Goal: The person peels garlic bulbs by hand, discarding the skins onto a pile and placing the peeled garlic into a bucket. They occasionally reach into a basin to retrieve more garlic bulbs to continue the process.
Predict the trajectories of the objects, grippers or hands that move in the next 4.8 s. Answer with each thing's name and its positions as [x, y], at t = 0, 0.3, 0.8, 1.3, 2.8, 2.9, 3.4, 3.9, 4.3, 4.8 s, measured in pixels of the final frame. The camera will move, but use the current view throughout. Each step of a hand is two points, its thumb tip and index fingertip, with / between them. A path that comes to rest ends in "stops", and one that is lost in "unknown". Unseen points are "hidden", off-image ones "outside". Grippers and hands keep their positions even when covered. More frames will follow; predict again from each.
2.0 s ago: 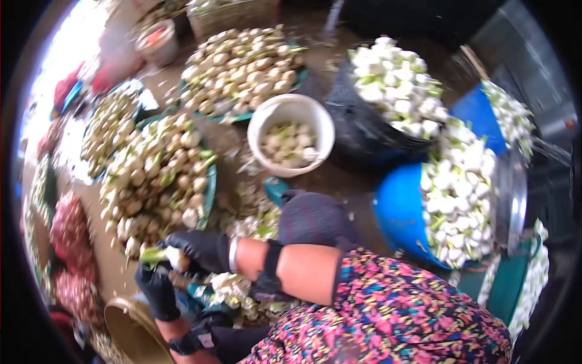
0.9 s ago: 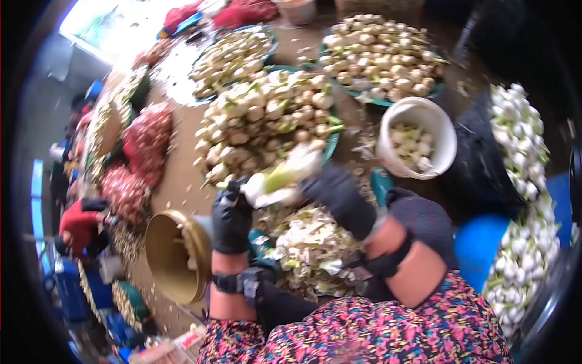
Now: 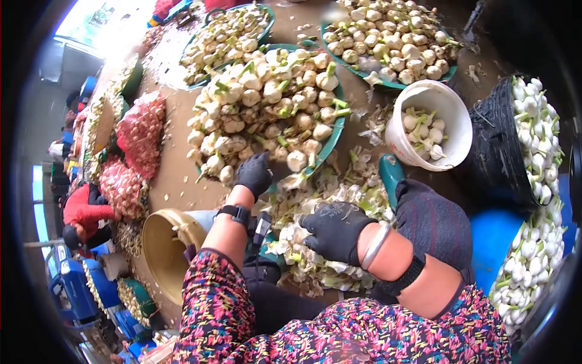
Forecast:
garlic bulb with green stem: hidden [276, 153] [280, 192] [283, 191] [296, 191] [293, 197] [296, 197] [294, 203] [266, 195] [286, 193]
left hand: [268, 170]/[268, 152] [263, 154]/[268, 148] [245, 199]/[256, 185] [248, 203]/[256, 192] [217, 196]/[220, 168] [230, 197]/[227, 171] [268, 209]/[271, 197] [251, 208]/[240, 172] [243, 197]/[246, 183] [259, 197]/[262, 178]
right hand: [310, 236]/[312, 231] [308, 222]/[306, 200] [274, 214]/[279, 167] [279, 210]/[280, 168] [311, 174]/[293, 171] [308, 172]/[288, 178] [285, 204]/[292, 182] [296, 202]/[293, 197] [314, 181]/[308, 181] [283, 224]/[283, 170]

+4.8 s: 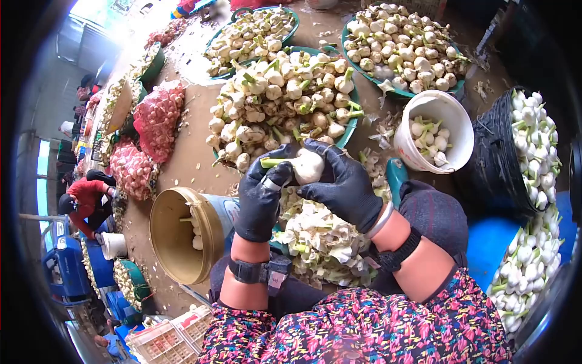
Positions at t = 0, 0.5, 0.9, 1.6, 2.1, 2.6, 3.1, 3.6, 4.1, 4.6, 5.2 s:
garlic bulb with green stem: [307, 167] [312, 167] [306, 217] [277, 170] [296, 167] hidden hidden hidden hidden hidden hidden
garlic bulb with green stem: hidden hidden [303, 157] [303, 157] [303, 157] [303, 157] [310, 150] [322, 165] [310, 172] [314, 167] [308, 196]
left hand: [283, 167]/[286, 153] [289, 173]/[292, 155] [289, 187]/[292, 169] [257, 171]/[265, 161] [265, 170]/[274, 159] [196, 186]/[195, 178] [318, 153]/[309, 148] [298, 178]/[302, 159] [292, 179]/[294, 166] [296, 183]/[298, 172] [288, 186]/[288, 161]
right hand: [302, 192]/[306, 148] [302, 187]/[311, 147] [304, 190]/[302, 211] [309, 210]/[307, 202] [312, 181]/[314, 167] [333, 218]/[330, 220] [323, 208]/[324, 196] [306, 178]/[313, 157] [304, 195]/[309, 154] [308, 183]/[312, 150] [315, 167]/[296, 183]

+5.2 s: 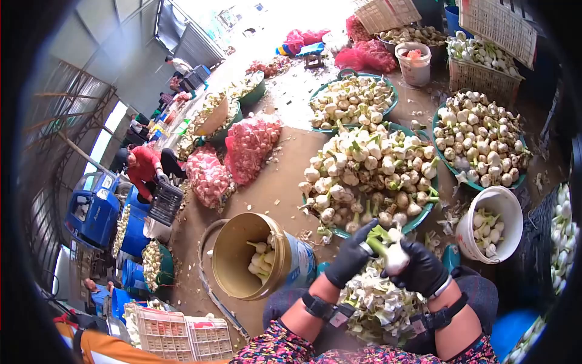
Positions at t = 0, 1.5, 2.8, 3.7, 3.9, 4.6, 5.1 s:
garlic bulb with green stem: [395, 258] [398, 242] [406, 234] hidden hidden hidden hidden
garlic bulb with green stem: [403, 218] [403, 218] [403, 218] [403, 218] [398, 226] [408, 236] [391, 243]
left hand: [376, 247]/[380, 228] [382, 245]/[385, 232] [382, 245]/[384, 232] [317, 223]/[321, 216] [397, 236]/[395, 222] [398, 239]/[406, 231] [379, 240]/[385, 235]
right hand: [406, 238]/[386, 246] [411, 246]/[414, 244] [416, 233]/[417, 221] [380, 291]/[384, 285] [387, 273]/[389, 266] [403, 250]/[409, 219] [385, 261]/[400, 222]

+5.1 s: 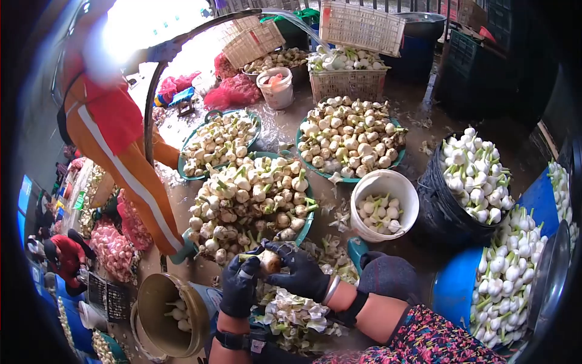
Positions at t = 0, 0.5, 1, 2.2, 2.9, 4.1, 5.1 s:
garlic bulb with green stem: [269, 261] [271, 258] [270, 258] [276, 265] [267, 253] [245, 253] [259, 270]
left hand: [253, 262]/[259, 257] [255, 270]/[259, 265] [255, 269]/[257, 266] [260, 273]/[262, 266] [258, 265]/[256, 251] [231, 261]/[241, 255] [256, 278]/[257, 261]
right hand: [267, 278]/[265, 241] [267, 275]/[269, 240] [277, 242]/[267, 254] [276, 263]/[272, 262] [269, 267]/[272, 236] [276, 271]/[276, 266] [272, 266]/[267, 255]

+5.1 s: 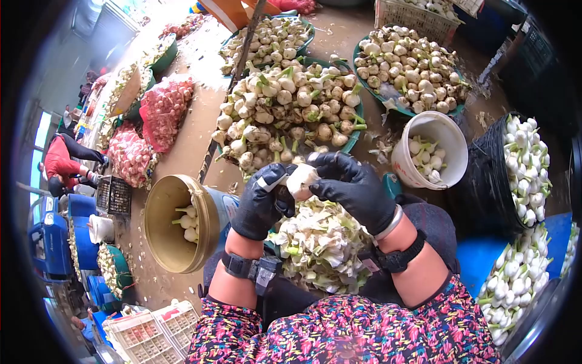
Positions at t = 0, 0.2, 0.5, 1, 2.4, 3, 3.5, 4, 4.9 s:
garlic bulb with green stem: [302, 182] [304, 190] [295, 169] [178, 191] hidden hidden hidden hidden hidden
garlic bulb with green stem: hidden hidden hidden [304, 161] [307, 170] [304, 173] [307, 171] [304, 171] [312, 171]
left hand: [292, 192]/[298, 171] [295, 196]/[299, 174] [284, 180]/[287, 162] [172, 177]/[172, 172] [284, 185]/[291, 176] [289, 184]/[293, 176] [284, 172]/[287, 161] [291, 185]/[294, 172] [288, 188]/[292, 176]
right hand: [319, 181]/[314, 165] [321, 180]/[318, 173] [319, 196]/[319, 190] [340, 212]/[337, 207] [300, 186]/[306, 149] [296, 194]/[299, 156] [306, 175]/[305, 151] [299, 186]/[304, 153] [299, 182]/[307, 160]

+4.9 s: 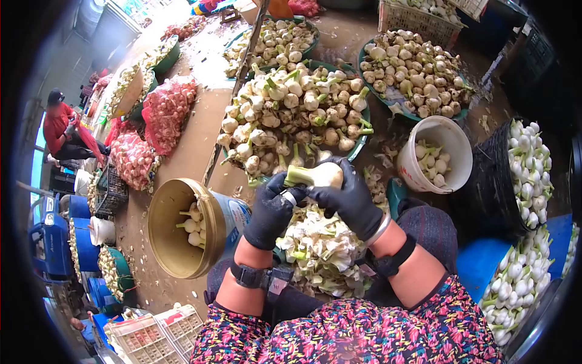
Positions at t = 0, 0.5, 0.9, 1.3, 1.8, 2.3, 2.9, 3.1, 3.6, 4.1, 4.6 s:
garlic bulb with green stem: [326, 177] [328, 178] [329, 201] [268, 173] [307, 175] [184, 185] hidden hidden hidden hidden hidden
garlic bulb with green stem: [283, 170] [283, 170] [283, 170] [283, 170] [283, 170] [283, 170] [283, 170] [283, 170] [285, 166] [310, 158] [307, 201]
left hand: [301, 194]/[305, 182] [308, 193]/[304, 167] [305, 195]/[308, 182] [244, 169]/[256, 163] [284, 179]/[286, 170] [174, 189]/[170, 180] [321, 208]/[323, 172] [329, 211]/[334, 194] [300, 176]/[292, 161] [299, 160]/[304, 148] [291, 199]/[300, 188]
right hand: [314, 188]/[320, 166] [317, 190]/[331, 151] [319, 181]/[311, 177] [338, 191]/[328, 189] [314, 195]/[322, 183] [323, 218]/[332, 215] [317, 220]/[313, 207] [314, 221]/[310, 208] [321, 208]/[326, 174] [316, 194]/[325, 163] [309, 207]/[305, 176]

